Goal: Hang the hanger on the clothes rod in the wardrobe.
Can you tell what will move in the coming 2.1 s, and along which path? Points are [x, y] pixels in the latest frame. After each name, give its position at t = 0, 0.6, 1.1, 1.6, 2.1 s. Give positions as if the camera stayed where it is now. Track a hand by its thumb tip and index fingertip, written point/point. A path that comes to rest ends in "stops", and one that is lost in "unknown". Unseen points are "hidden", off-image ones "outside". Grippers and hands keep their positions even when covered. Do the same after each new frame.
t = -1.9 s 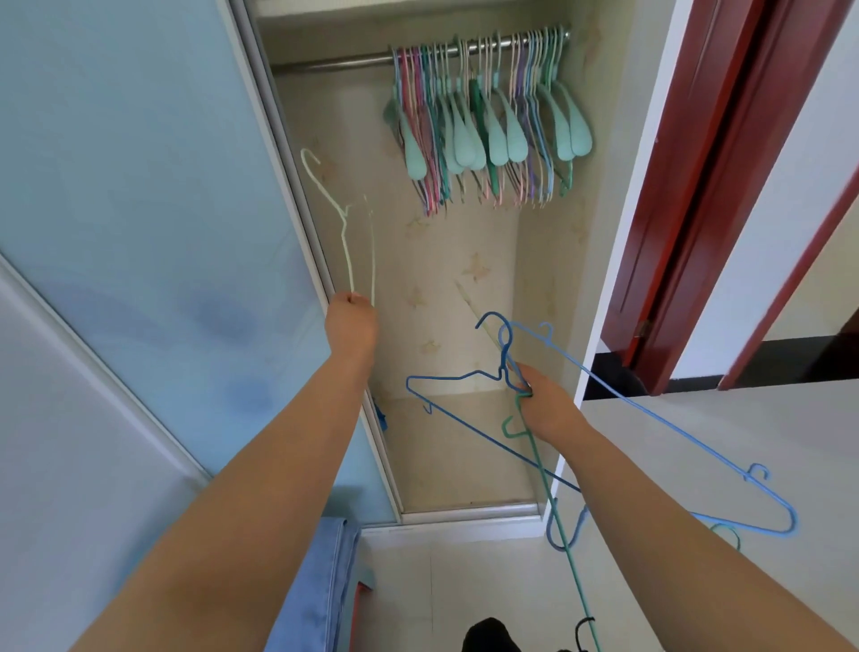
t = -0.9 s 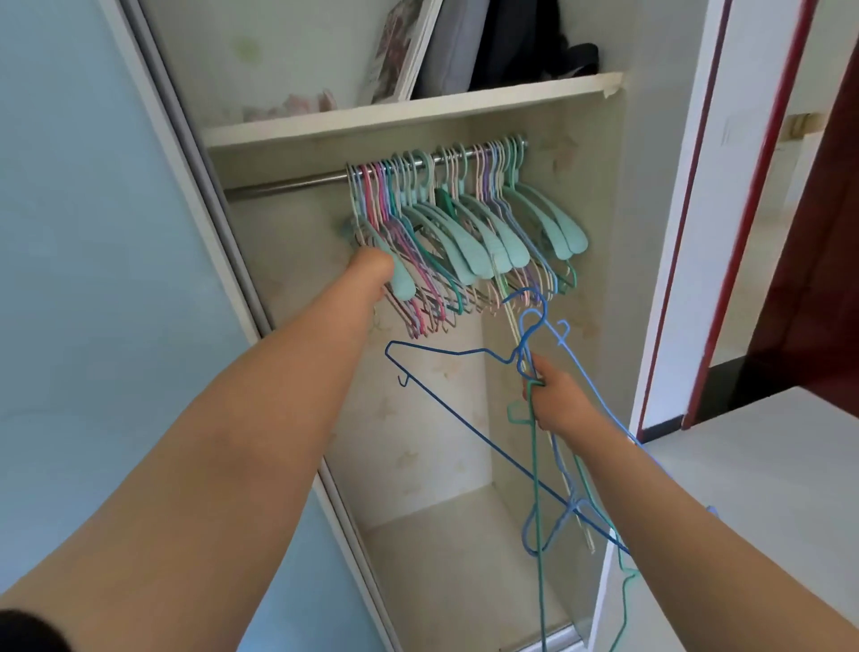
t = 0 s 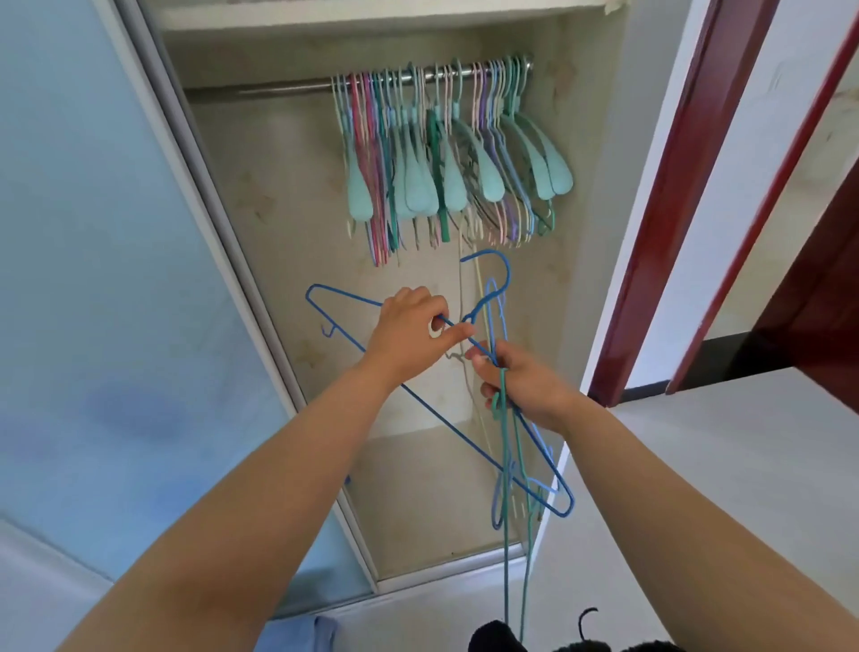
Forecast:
dark blue wire hanger: [450, 370] [451, 392] [404, 423] [409, 413] [403, 421]
cream wire hanger: [476, 336] [490, 365] [603, 352] [588, 351] [574, 362]
light blue wire hanger: [517, 410] [531, 442] [580, 439] [577, 444] [567, 440]
green wire hanger: [514, 504] [518, 541] [503, 554] [498, 570] [523, 580]
left hand: [470, 321]/[434, 330] [442, 355]/[467, 369] [385, 385]/[399, 380] [397, 382]/[415, 374] [399, 395]/[414, 390]
right hand: [470, 354]/[467, 359] [485, 384]/[471, 399] [571, 363]/[551, 376] [556, 373]/[532, 377] [535, 385]/[522, 392]

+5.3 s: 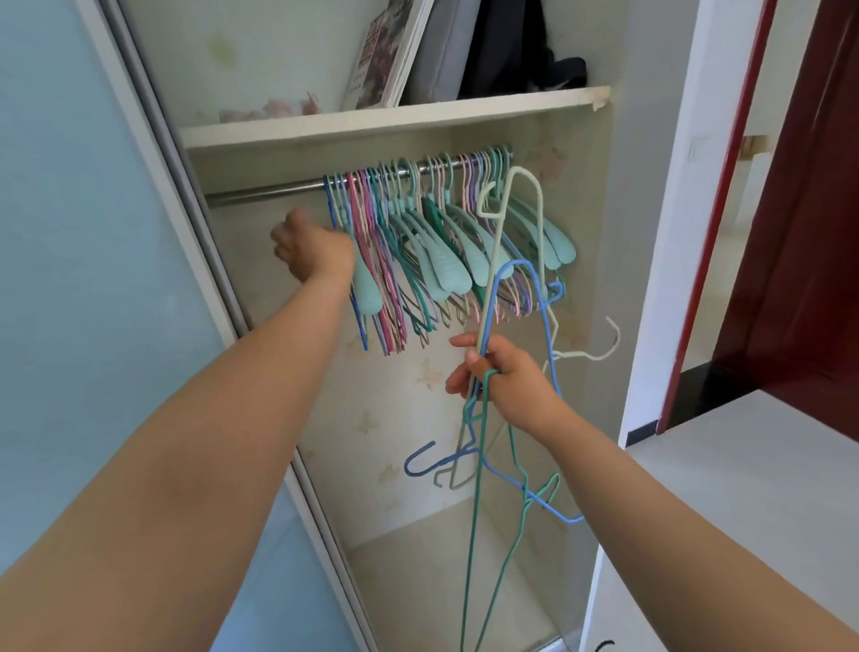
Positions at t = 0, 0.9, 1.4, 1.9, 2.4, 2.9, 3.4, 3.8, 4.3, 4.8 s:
cream wire hanger: [510, 329] [455, 412] [459, 481] [482, 423] [330, 367] [304, 273] [334, 259] [341, 260] stops
light blue wire hanger: [517, 403] [623, 461] [687, 493] [712, 452] [605, 384] [551, 373] [525, 404] [507, 404] [531, 492] [518, 506]
green wire hanger: [499, 511] [593, 603] outside [690, 650] [597, 587] [543, 515] [513, 460] [484, 480] [555, 570] [615, 584]
left hand: [324, 237]/[310, 226] [442, 315]/[464, 316] [387, 358]/[414, 357] [514, 507]/[414, 424] [365, 462]/[323, 423] [316, 289]/[317, 300] [350, 246]/[358, 290] [337, 249]/[319, 254] [518, 374]/[518, 391] [441, 408]/[466, 433]
right hand: [468, 351]/[453, 345] [560, 392]/[555, 405] [610, 428]/[602, 452] [629, 400]/[648, 442] [558, 340]/[534, 354] [500, 329]/[488, 341] [496, 302]/[479, 322] [491, 294]/[476, 317] [529, 336]/[497, 352] [641, 386]/[581, 440]

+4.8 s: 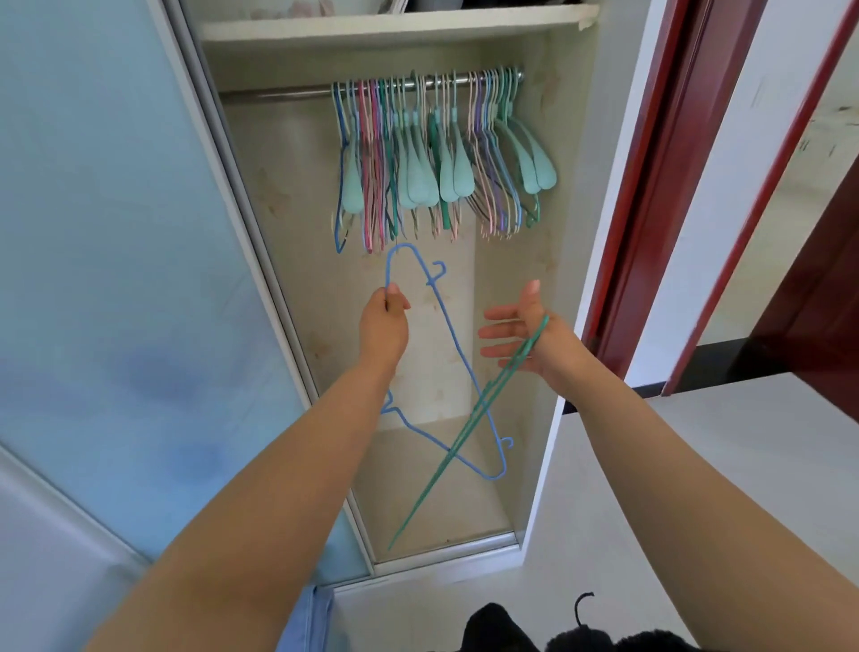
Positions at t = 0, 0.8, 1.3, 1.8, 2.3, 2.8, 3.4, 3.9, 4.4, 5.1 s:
light blue wire hanger: [436, 370] [414, 373] [461, 335] [426, 371] [322, 327] [325, 242] [329, 152] [309, 149] [317, 160] [290, 158]
green wire hanger: [476, 417] [574, 471] [501, 431] [512, 434] [483, 431] [453, 372] [438, 313] [411, 274] [397, 253] [339, 312]
left hand: [389, 287]/[404, 308] [459, 321]/[435, 346] [345, 358]/[302, 351] [341, 382]/[348, 409] [311, 352]/[318, 345] unknown
right hand: [529, 278]/[483, 320] [483, 328]/[485, 321] [548, 284]/[538, 324] [592, 266]/[572, 310] [502, 298]/[475, 333] [440, 250]/[436, 231] [471, 190]/[451, 199] [464, 148]/[441, 155] [468, 124]/[444, 137] [356, 189]/[358, 221]

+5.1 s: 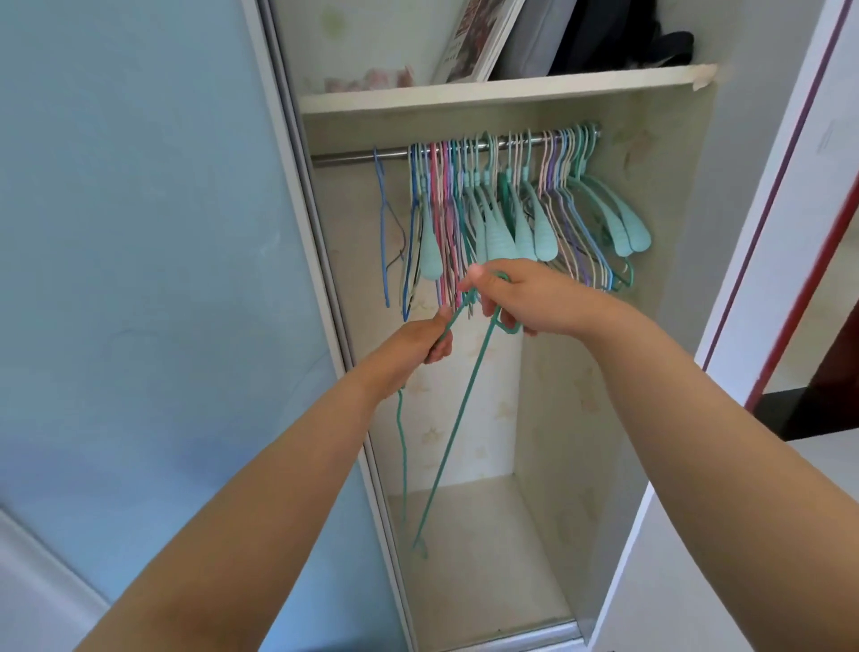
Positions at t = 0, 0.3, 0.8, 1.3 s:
green wire hanger: [436, 403] [408, 371] [376, 248] [366, 247]
left hand: [450, 304]/[439, 349] [413, 295]/[408, 328] [384, 255]/[388, 259] [391, 281]/[388, 269]
right hand: [469, 268]/[464, 301] [429, 288]/[450, 323] [416, 241]/[404, 259] [405, 247]/[404, 270]

